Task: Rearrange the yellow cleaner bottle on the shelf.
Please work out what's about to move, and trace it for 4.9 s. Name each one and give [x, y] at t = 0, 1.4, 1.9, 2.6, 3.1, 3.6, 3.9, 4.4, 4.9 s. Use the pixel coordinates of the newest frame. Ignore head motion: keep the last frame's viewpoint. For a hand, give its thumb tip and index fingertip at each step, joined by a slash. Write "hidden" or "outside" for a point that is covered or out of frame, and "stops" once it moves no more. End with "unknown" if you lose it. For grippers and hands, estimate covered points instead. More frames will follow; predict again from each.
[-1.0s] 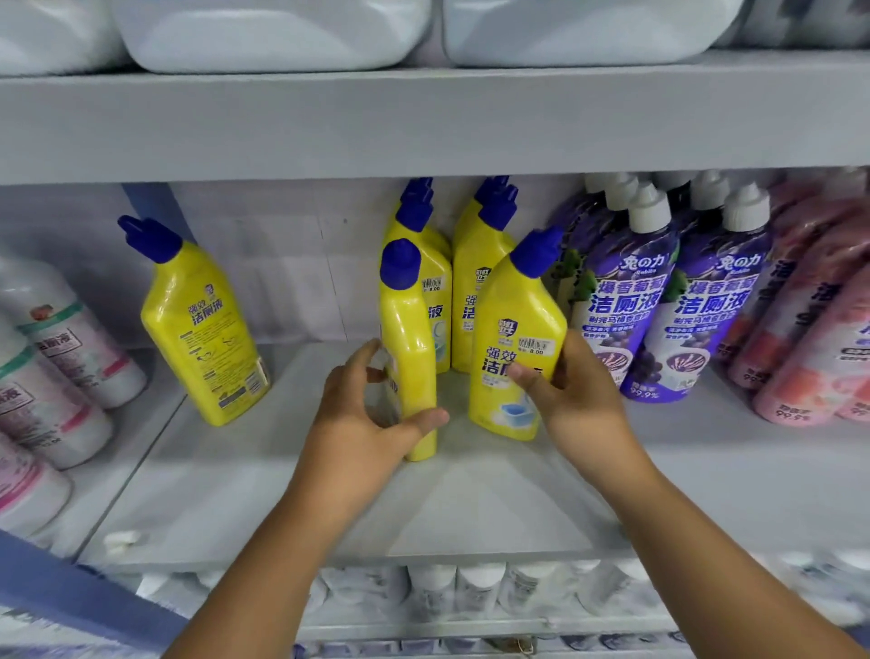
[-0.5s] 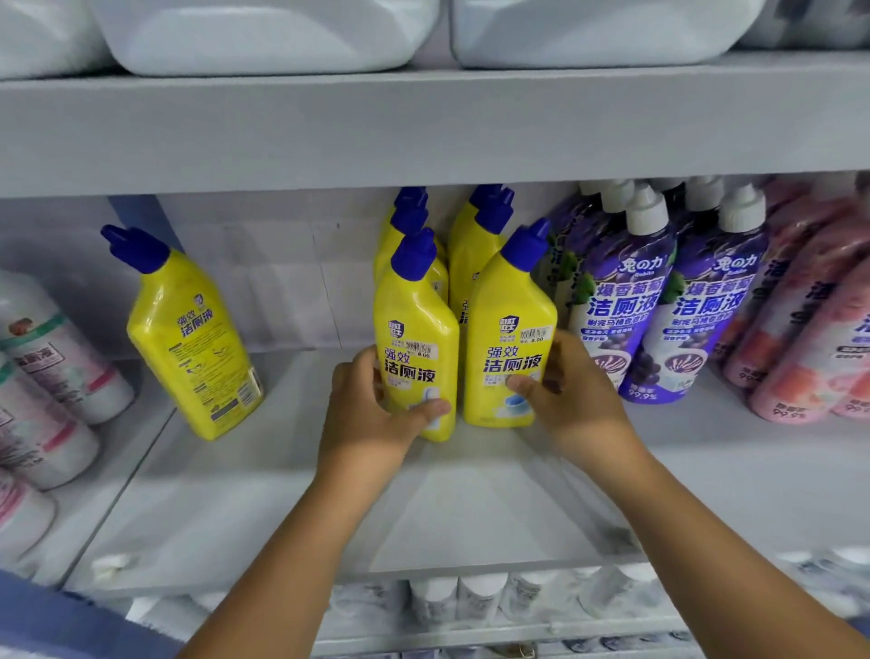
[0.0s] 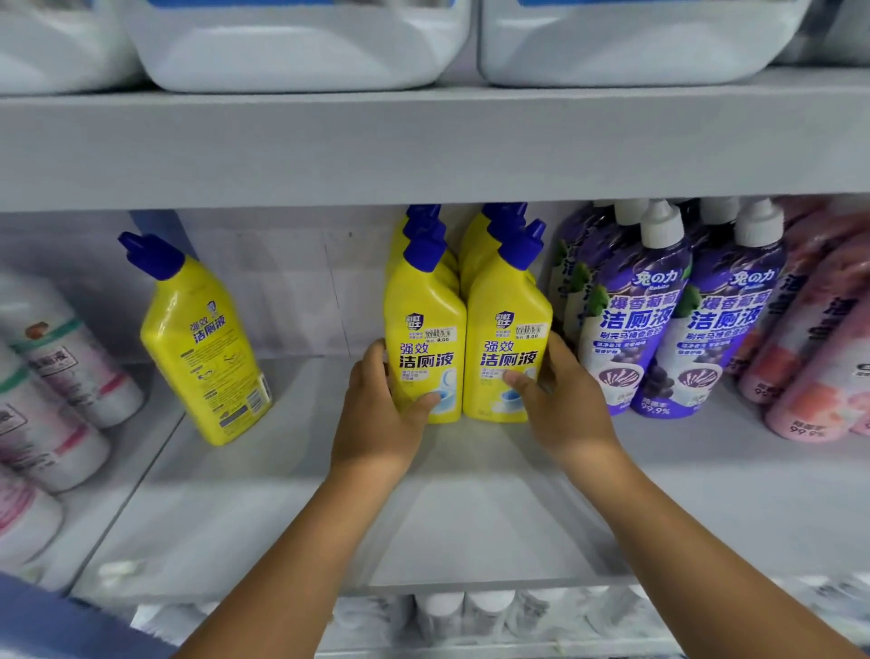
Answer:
yellow cleaner bottle with blue cap: [204, 345] [399, 392] [310, 344] [311, 338] [311, 338] [311, 338] [311, 338] [345, 380] [433, 364]
left hand: [440, 395]/[398, 348] [432, 445]/[383, 383] [360, 367]/[301, 345] [377, 300]/[425, 308] [379, 308]/[414, 317] [451, 361]/[402, 335] [322, 356]/[289, 335] [377, 416]/[339, 375] [457, 397]/[409, 360]
right hand: [508, 373]/[516, 344] [520, 377]/[515, 356] [541, 342]/[515, 358] [544, 262]/[503, 274] [546, 261]/[520, 276] [496, 339]/[509, 316] [486, 352]/[508, 329] [485, 360]/[509, 333] [490, 360]/[510, 339]

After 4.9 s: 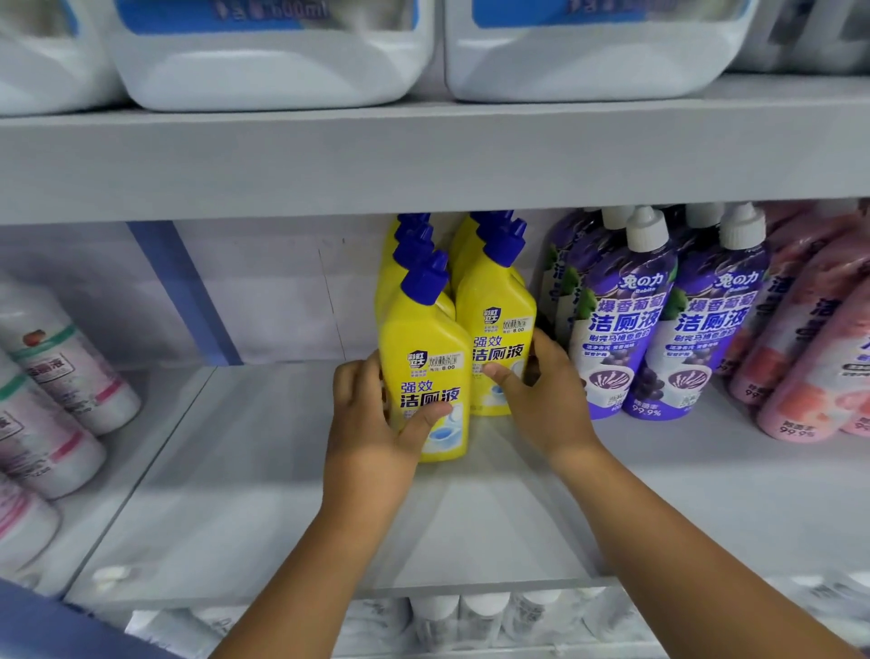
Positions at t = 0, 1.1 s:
left hand: [449, 400]/[402, 363] [419, 400]/[395, 379]

